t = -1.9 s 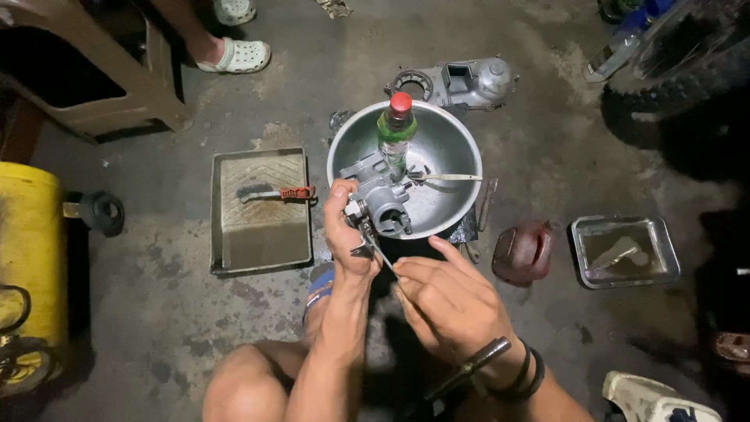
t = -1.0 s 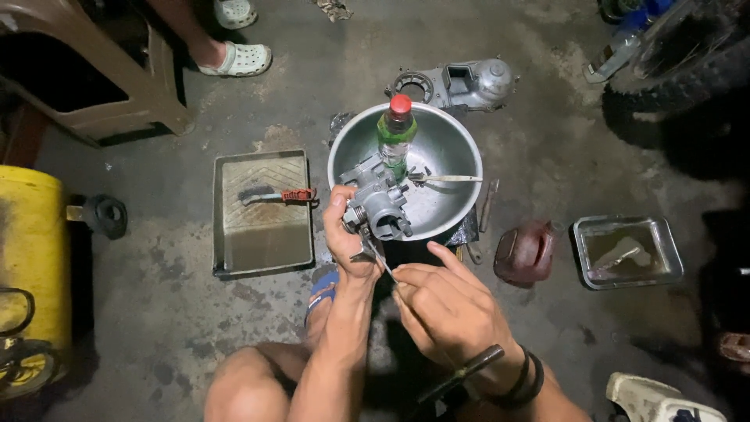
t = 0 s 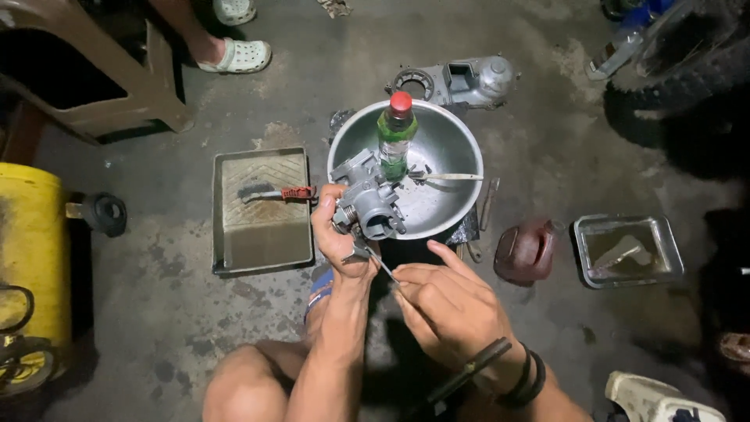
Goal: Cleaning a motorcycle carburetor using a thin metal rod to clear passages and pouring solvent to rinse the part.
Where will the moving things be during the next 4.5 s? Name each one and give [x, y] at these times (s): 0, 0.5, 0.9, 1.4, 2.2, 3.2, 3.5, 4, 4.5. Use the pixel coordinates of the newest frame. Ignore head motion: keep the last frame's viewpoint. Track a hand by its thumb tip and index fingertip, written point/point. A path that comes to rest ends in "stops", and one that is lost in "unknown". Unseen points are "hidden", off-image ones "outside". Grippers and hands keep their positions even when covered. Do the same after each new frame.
silver metal carburetor: [368, 200] [371, 203] [367, 204] [367, 203] [362, 202] [363, 212] [355, 204] [342, 203] [331, 209]
thin metal T-handle rod tool: [423, 313] [427, 304] [431, 302] [431, 302] [428, 303] [436, 299] [434, 293] [416, 300] [432, 276]
left hand: [326, 202]/[348, 197] [330, 205]/[352, 203] [326, 203]/[348, 199] [328, 204]/[348, 198] [319, 205]/[340, 196] [322, 203]/[340, 203] [312, 201]/[332, 199] [299, 206]/[319, 202] [285, 213]/[310, 208]
right hand: [400, 296]/[406, 296] [402, 290]/[403, 284] [406, 293]/[410, 287] [407, 292]/[410, 288] [406, 295]/[407, 287] [408, 291]/[413, 289] [405, 283]/[408, 283] [392, 292]/[397, 290] [402, 272]/[407, 273]

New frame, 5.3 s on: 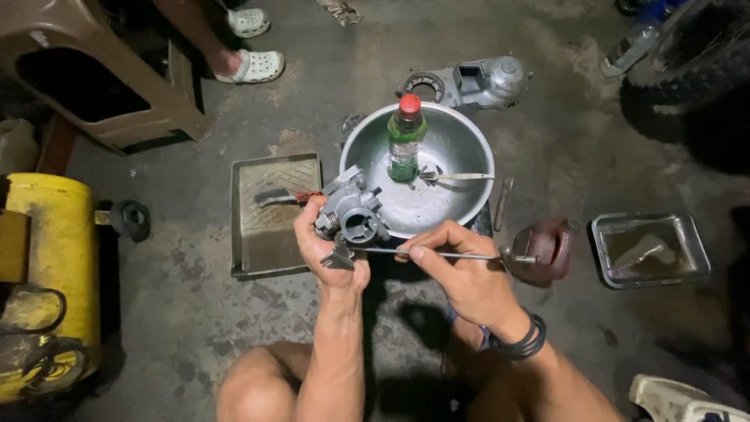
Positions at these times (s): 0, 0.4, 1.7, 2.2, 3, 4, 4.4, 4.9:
silver metal carburetor: [350, 215] [347, 214] [362, 211] [368, 209] [372, 222] [353, 213] [367, 209] [369, 213]
thin metal T-handle rod tool: [445, 254] [441, 257] [447, 252] [446, 282] [460, 297] [422, 311] [436, 302] [446, 299]
left hand: [309, 206]/[328, 211] [305, 208]/[323, 210] [308, 186]/[340, 197] [330, 205]/[352, 204] [332, 215]/[354, 213] [320, 219]/[340, 222] [326, 218]/[347, 228] [331, 218]/[344, 227]
right hand: [415, 252]/[417, 257] [412, 253]/[413, 258] [427, 248]/[427, 251] [419, 277]/[422, 270] [434, 288]/[437, 288] [403, 298]/[405, 293] [412, 290]/[418, 286] [424, 284]/[431, 284]

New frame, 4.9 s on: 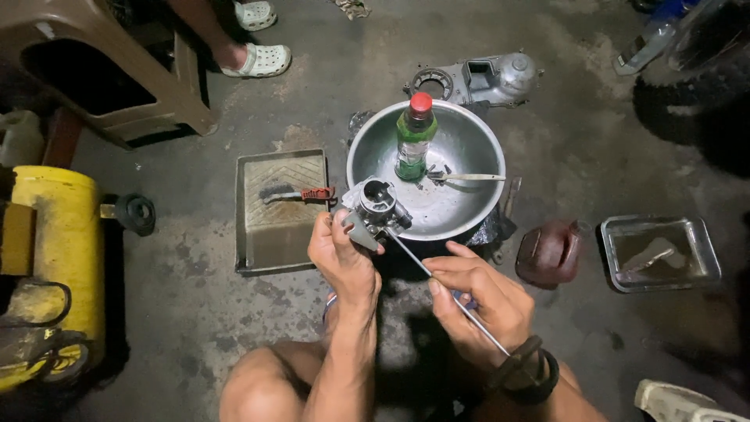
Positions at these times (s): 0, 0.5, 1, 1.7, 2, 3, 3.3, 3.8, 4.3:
thin metal T-handle rod tool: [455, 301] [452, 302] [448, 303] [451, 305] [454, 303] [453, 305] [454, 308] [449, 311] [440, 312]
right hand: [432, 286]/[440, 286] [430, 285]/[435, 283] [427, 285]/[430, 281] [425, 287]/[428, 283] [427, 285]/[430, 278] [426, 287]/[431, 283] [427, 286]/[431, 281] [422, 291]/[427, 287] [420, 296]/[424, 290]

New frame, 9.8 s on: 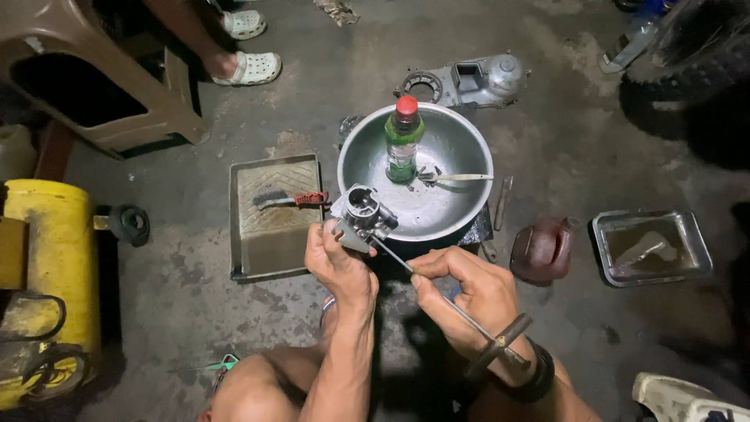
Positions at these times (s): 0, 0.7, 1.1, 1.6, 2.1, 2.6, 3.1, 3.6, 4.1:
thin metal T-handle rod tool: [445, 299] [436, 302] [439, 305] [449, 296] [453, 293] [476, 286] [474, 290] [466, 284] [453, 293]
left hand: [327, 227]/[338, 236] [330, 226]/[343, 234] [332, 226]/[345, 239] [332, 225]/[351, 224] [336, 223]/[352, 218] [325, 222]/[345, 214] [329, 222]/[346, 219] [339, 214]/[356, 209] [338, 224]/[353, 214]
right hand: [421, 287]/[421, 281] [414, 286]/[415, 276] [414, 284]/[416, 276] [425, 285]/[421, 273] [427, 281]/[422, 271] [451, 273]/[451, 267] [448, 279]/[448, 275] [441, 268]/[441, 263] [428, 280]/[432, 274]

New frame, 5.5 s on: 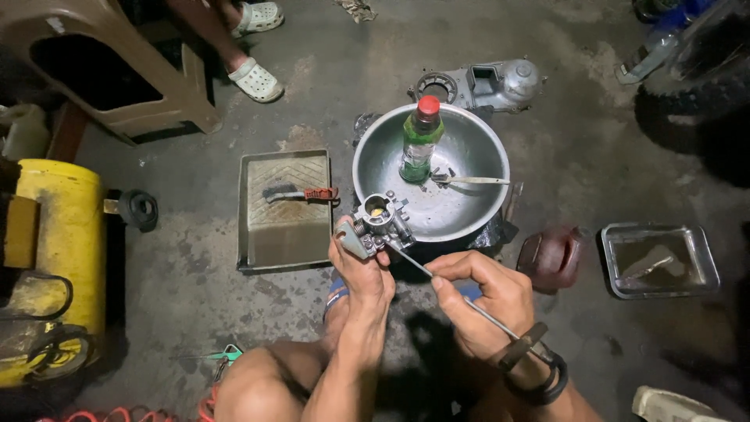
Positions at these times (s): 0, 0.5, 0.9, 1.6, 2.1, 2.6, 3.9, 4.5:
silver metal carburetor: [376, 226] [376, 226] [376, 226] [374, 226] [374, 229] [372, 231] [374, 239] [374, 245]
thin metal T-handle rod tool: [468, 301] [469, 300] [469, 299] [472, 298] [454, 316] [440, 326] [458, 323] [448, 328]
left hand: [342, 225]/[361, 226] [345, 226]/[358, 222] [344, 227]/[357, 223] [340, 225]/[357, 225] [337, 233]/[350, 223] [341, 231]/[354, 237] [334, 233]/[350, 227] [336, 236]/[351, 246]
right hand: [439, 287]/[439, 282] [442, 286]/[442, 282] [444, 288]/[441, 284] [443, 284]/[443, 280] [430, 307]/[431, 297] [413, 307]/[416, 302] [444, 333]/[424, 322] [421, 333]/[421, 325]

